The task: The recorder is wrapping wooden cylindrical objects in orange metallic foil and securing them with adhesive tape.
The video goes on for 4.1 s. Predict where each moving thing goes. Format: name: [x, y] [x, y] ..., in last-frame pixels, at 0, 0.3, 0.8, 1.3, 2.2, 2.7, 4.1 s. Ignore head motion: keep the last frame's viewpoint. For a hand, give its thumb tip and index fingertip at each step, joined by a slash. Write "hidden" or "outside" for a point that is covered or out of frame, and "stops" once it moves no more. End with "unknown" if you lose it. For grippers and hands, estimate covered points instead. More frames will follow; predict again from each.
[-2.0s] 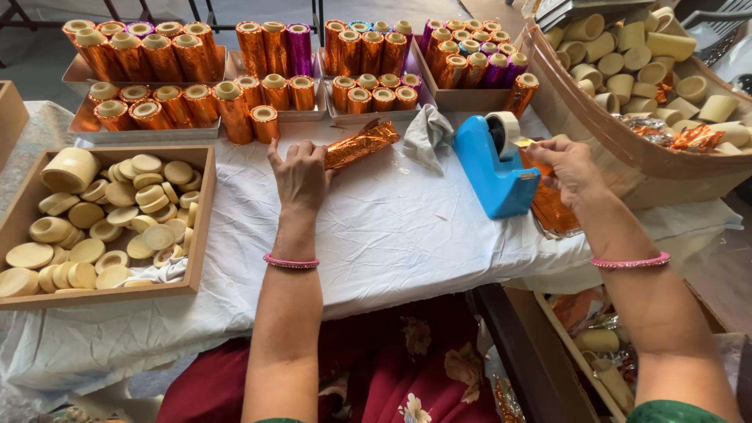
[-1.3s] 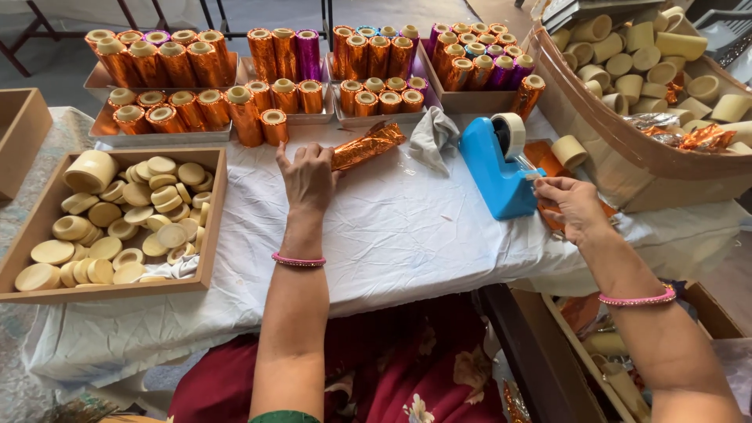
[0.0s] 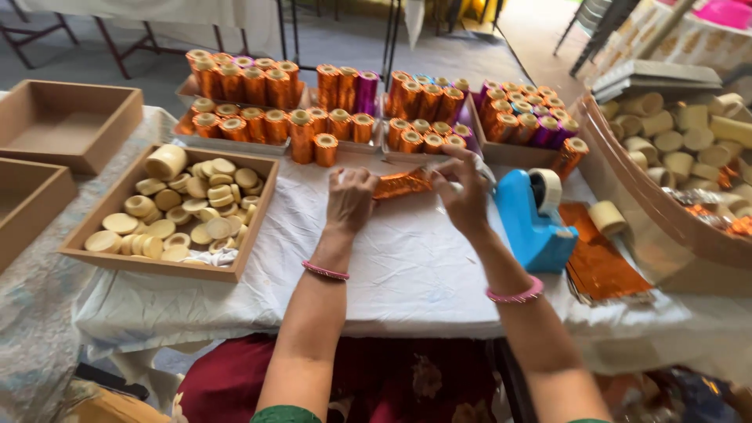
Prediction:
strip of clear adhesive tape: [430, 172] [384, 178] hidden hidden hidden hidden hidden
left hand: [373, 197]/[375, 179] [378, 185]/[374, 182] [381, 177]/[377, 170] [379, 180]/[375, 181] [378, 183]/[377, 181] [372, 191]/[376, 169] [377, 194]/[383, 150]
right hand: [435, 175]/[445, 149] [388, 178]/[399, 150] [390, 185]/[400, 156] [390, 185]/[402, 155] [387, 187]/[391, 186] [402, 179]/[401, 175] [412, 177]/[384, 183]

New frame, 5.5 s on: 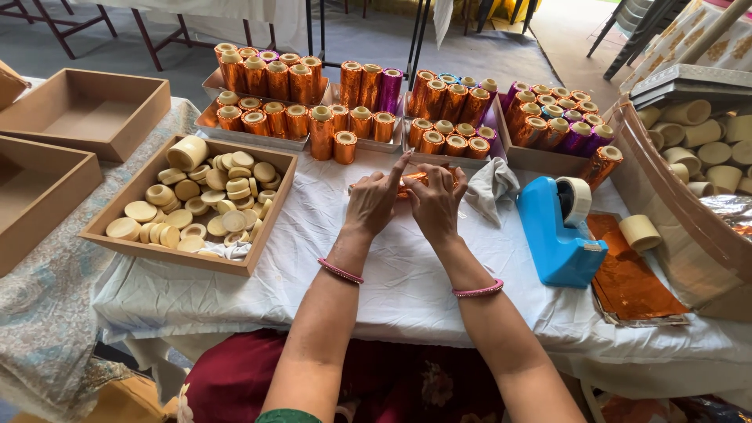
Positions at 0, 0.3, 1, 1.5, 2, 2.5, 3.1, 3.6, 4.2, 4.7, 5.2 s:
orange foil-wrapped wooden cylinder: [411, 183] [411, 183] [413, 183] [409, 187] [405, 176] [404, 186] [405, 195] [403, 196] [405, 197] [406, 197] [411, 200]
left hand: [390, 197]/[404, 149] [390, 199]/[406, 151] [401, 196]/[400, 145] [403, 200]/[381, 135] [411, 187]/[365, 133] [411, 184]/[368, 134] [411, 183]/[378, 136] [394, 177]/[369, 138] [410, 169]/[365, 132] [410, 173]/[369, 138] [416, 181]/[399, 144]
right hand: [407, 190]/[405, 179] [406, 188]/[406, 190] [410, 199]/[407, 184] [408, 203]/[412, 163] [407, 194]/[424, 165] [413, 183]/[420, 169] [410, 185]/[411, 168] [408, 186]/[415, 172] [412, 185]/[411, 170] [415, 186]/[412, 169] [425, 176]/[416, 172]

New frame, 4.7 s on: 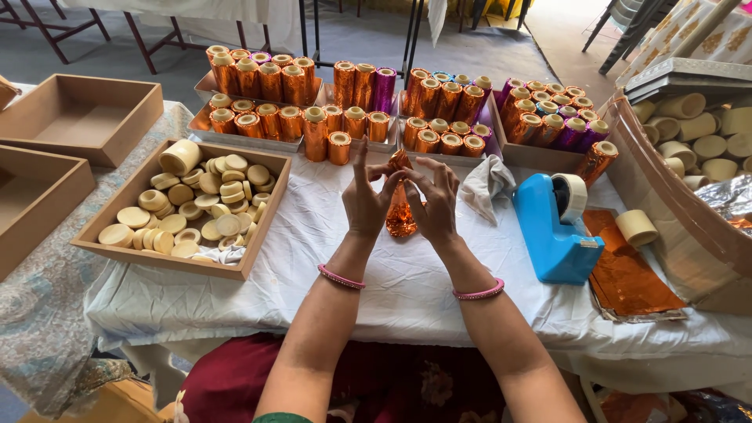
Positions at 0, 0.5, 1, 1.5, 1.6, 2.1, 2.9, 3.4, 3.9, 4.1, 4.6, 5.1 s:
left hand: [403, 174]/[361, 139] [409, 181]/[390, 145] [422, 201]/[419, 165] [419, 195]/[415, 159] [418, 190]/[398, 155] [428, 192]/[383, 138] [424, 194]/[385, 141] [405, 175]/[372, 141] [406, 175]/[365, 140] [410, 179]/[369, 139] [404, 177]/[365, 139] [425, 199]/[416, 157]
right hand: [408, 186]/[405, 169] [418, 176]/[409, 173] [441, 162]/[444, 158] [427, 171]/[435, 151] [421, 177]/[434, 152] [452, 160]/[438, 155] [427, 171]/[423, 169] [421, 173]/[429, 163] [418, 179]/[428, 161] [420, 175]/[432, 160] [414, 177]/[412, 173] [427, 169]/[424, 163]

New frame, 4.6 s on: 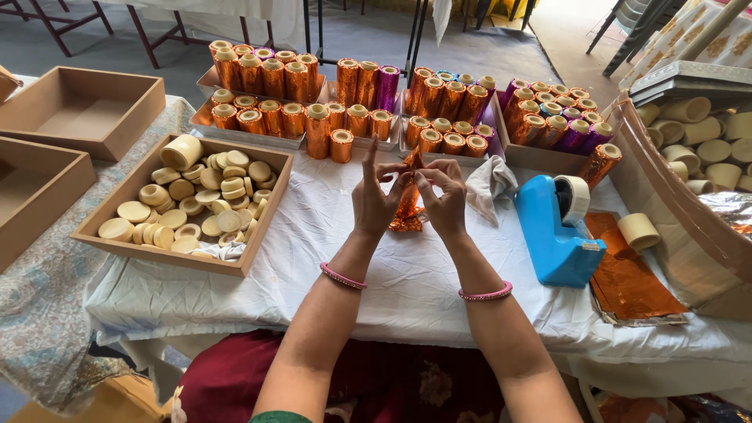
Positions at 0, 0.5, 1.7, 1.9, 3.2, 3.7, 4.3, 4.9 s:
left hand: [408, 175]/[371, 136] [429, 197]/[421, 155] [419, 186]/[401, 142] [415, 185]/[393, 141] [423, 191]/[417, 161] [419, 186]/[396, 146] [423, 190]/[418, 161] [420, 188]/[416, 152]
right hand: [419, 175]/[417, 172] [431, 168]/[429, 161] [416, 183]/[410, 172] [415, 186]/[408, 172] [422, 173]/[429, 158] [426, 170]/[426, 176] [421, 172]/[418, 179] [417, 176]/[421, 187]

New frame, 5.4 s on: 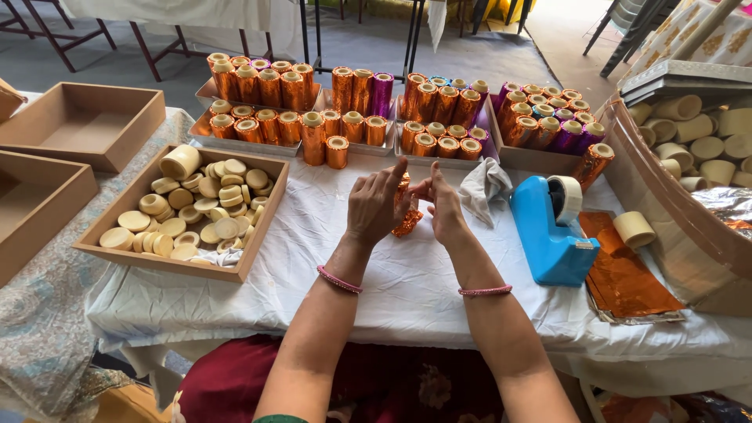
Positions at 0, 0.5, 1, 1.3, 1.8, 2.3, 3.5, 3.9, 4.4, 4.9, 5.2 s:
orange foil-wrapped wooden cylinder: [404, 203] [402, 200] [397, 160] [401, 190] [386, 171] [396, 181] [383, 174] [390, 183] stops
left hand: [411, 189]/[399, 154] [409, 188]/[387, 149] [393, 176]/[345, 138] [409, 194]/[389, 155] [394, 187]/[362, 141] [407, 191]/[372, 144] [395, 190]/[377, 159] [405, 197]/[388, 153] [403, 192]/[375, 155] [402, 196]/[387, 170] [404, 194]/[383, 164]
right hand: [439, 165]/[422, 188] [436, 166]/[418, 186] [428, 168]/[440, 165] [414, 177]/[427, 159] [411, 185]/[433, 167] [387, 196]/[412, 179] [383, 195]/[391, 184] [386, 188]/[397, 182] [390, 187]/[397, 171] [393, 189]/[398, 175] [390, 188]/[407, 171]

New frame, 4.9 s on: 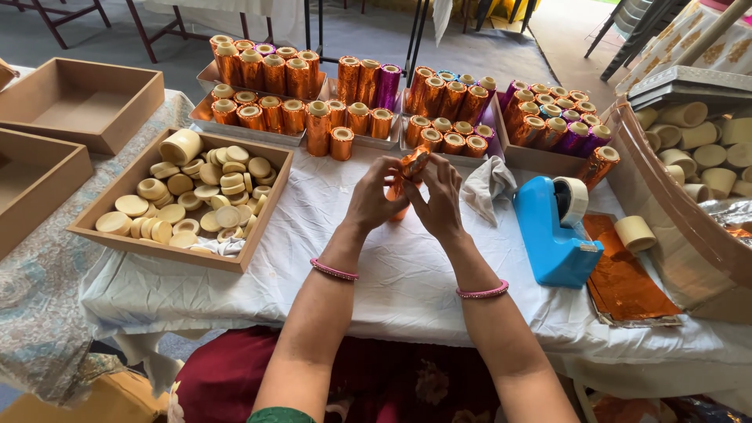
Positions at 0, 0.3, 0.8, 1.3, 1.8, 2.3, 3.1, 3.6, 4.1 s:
left hand: [414, 192]/[400, 165] [415, 191]/[396, 159] [413, 194]/[386, 152] stops
right hand: [405, 185]/[411, 171] [403, 184]/[420, 167] [401, 190]/[415, 173] [392, 191]/[406, 180] [398, 189]/[411, 179] [400, 188]/[412, 172] [402, 187]/[420, 174] [408, 183]/[429, 172] [406, 185]/[429, 169]

